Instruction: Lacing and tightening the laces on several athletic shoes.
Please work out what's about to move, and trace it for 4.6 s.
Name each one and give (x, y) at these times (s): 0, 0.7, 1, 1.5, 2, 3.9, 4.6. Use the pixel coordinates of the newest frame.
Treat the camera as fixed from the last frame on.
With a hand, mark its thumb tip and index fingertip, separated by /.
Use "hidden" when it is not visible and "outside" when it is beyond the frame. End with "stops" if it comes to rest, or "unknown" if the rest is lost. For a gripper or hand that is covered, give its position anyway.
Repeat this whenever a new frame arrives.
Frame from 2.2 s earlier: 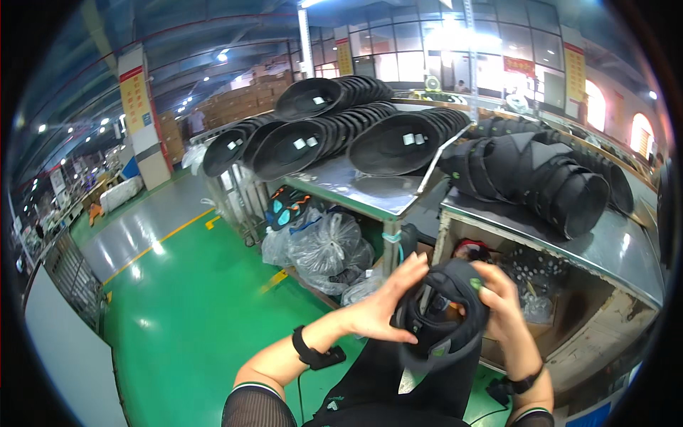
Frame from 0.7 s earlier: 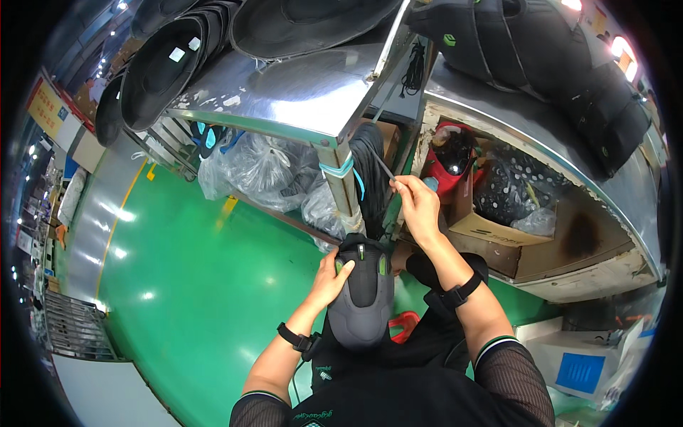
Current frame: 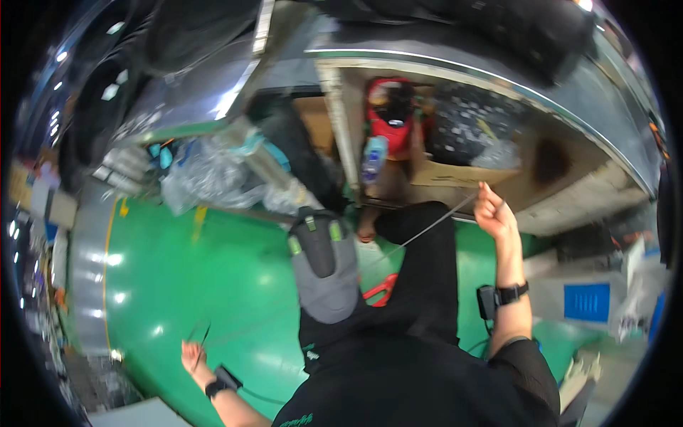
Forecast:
grey shoelace: (411, 240) (339, 356) (360, 332) (359, 330) (360, 329) (361, 325) (349, 331)
left hand: (186, 341)/(190, 347) (190, 387)/(191, 383) (299, 282)/(300, 277) (310, 280)/(307, 283) (312, 283)/(311, 285) (314, 252)/(314, 254) (331, 322)/(334, 304)
right hand: (480, 186)/(476, 184) (508, 193)/(503, 188) (360, 268)/(357, 267) (352, 271)/(353, 268) (354, 273)/(358, 269) (315, 265)/(317, 262) (317, 264)/(315, 269)

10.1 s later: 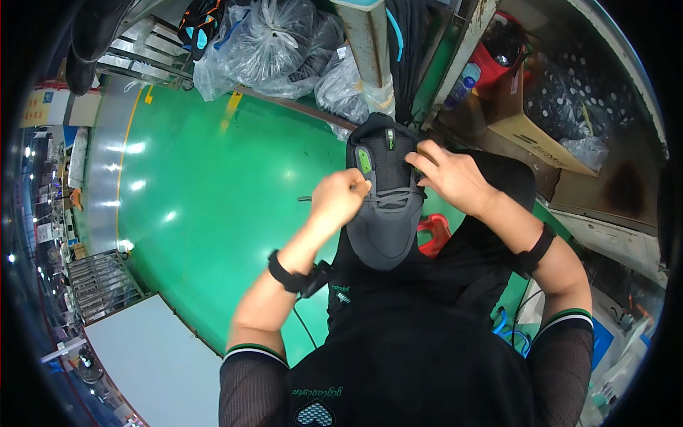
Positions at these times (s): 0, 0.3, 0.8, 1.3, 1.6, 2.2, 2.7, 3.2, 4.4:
grey shoelace: (391, 199) (394, 197) (386, 199) (386, 198) (387, 196) (407, 197) (390, 199) (386, 195) (392, 189)
left hand: (366, 185)/(360, 189) (370, 184)/(364, 175) (369, 178)/(367, 177) (379, 174)/(372, 167) (388, 181)/(379, 158) (395, 172)/(395, 163) (389, 145)/(383, 143) (373, 185)/(371, 176) (362, 207)/(375, 192)
right hand: (425, 182)/(419, 164) (425, 181)/(416, 170) (410, 183)/(416, 177) (381, 304)/(387, 293) (408, 236)/(408, 237) (439, 187)/(432, 187) (407, 172)/(404, 171) (399, 170)/(393, 157) (446, 188)/(445, 176)

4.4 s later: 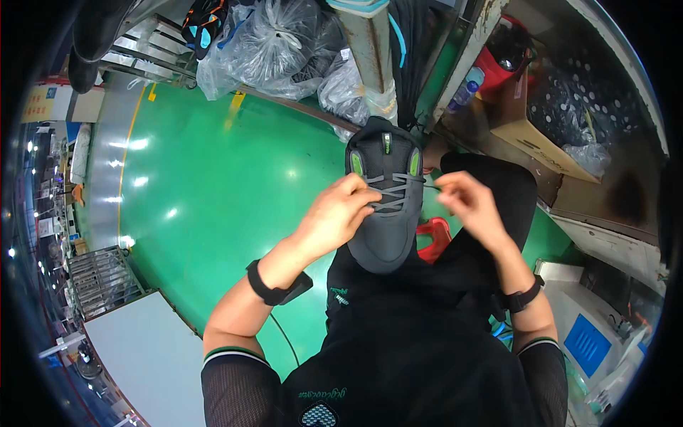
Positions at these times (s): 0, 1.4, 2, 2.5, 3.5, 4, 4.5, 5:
left hand: (361, 212)/(374, 197) (303, 198)/(311, 182) (363, 199)/(372, 190) (366, 188)/(349, 179) (347, 174)/(344, 174) (359, 173)/(356, 171) (351, 177)/(356, 168) (349, 173)/(354, 162)
right hand: (445, 194)/(444, 181) (418, 192)/(423, 187) (444, 179)/(442, 169) (569, 191)/(564, 188) (416, 174)/(419, 173) (423, 171)/(412, 159) (419, 178)/(423, 159) (396, 177)/(398, 177)

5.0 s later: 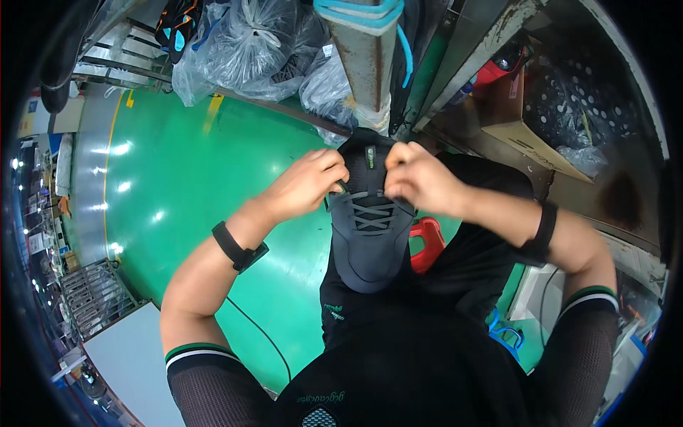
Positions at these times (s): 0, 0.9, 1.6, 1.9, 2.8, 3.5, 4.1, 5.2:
left hand: (337, 190)/(342, 179) (381, 226)/(386, 213) (213, 186)/(219, 184) (319, 181)/(319, 180) (333, 186)/(331, 186) (347, 175)/(336, 166) (349, 176)/(339, 159) unknown
right hand: (388, 195)/(391, 195) (480, 194)/(464, 204) (415, 179)/(416, 177) (415, 177)/(420, 178) (406, 180)/(407, 166) (369, 185)/(367, 181) (368, 176)/(367, 173) (634, 223)/(641, 198)

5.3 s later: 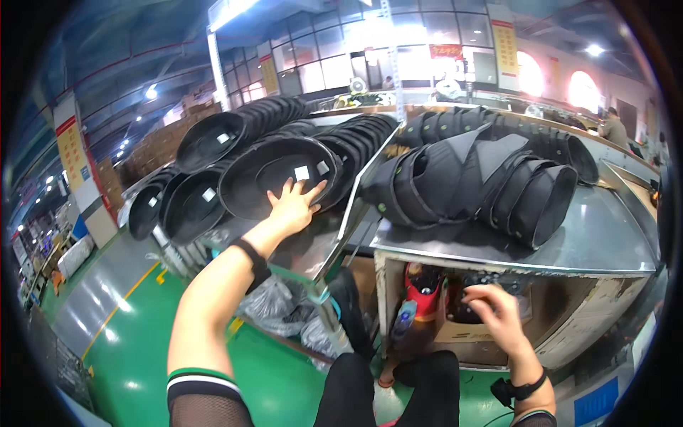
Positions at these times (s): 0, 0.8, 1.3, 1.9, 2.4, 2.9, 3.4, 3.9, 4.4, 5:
grey and black shoe upper: (277, 179) (316, 179) stops
grey and black shoe upper: (544, 205) (587, 241) (352, 388) (354, 388) (349, 391) stops
grey shoelace: hidden hidden hidden hidden (338, 380) outside outside outside outside outside
left hand: (319, 208)/(324, 184) (335, 306)/(340, 272) (351, 374)/(334, 349) (350, 367)/(333, 359) (289, 327)/(314, 327) outside outside (328, 392)/(331, 385) (330, 396)/(328, 393) (330, 396)/(325, 393)
right hand: (474, 303)/(471, 291) (598, 269)/(598, 257) (382, 333)/(382, 332) (360, 294)/(365, 293) (391, 424)/(387, 421) (386, 313)/(378, 315) (312, 325)/(305, 325) (379, 392)/(379, 392) (367, 399)/(371, 399) (369, 397)/(368, 395)

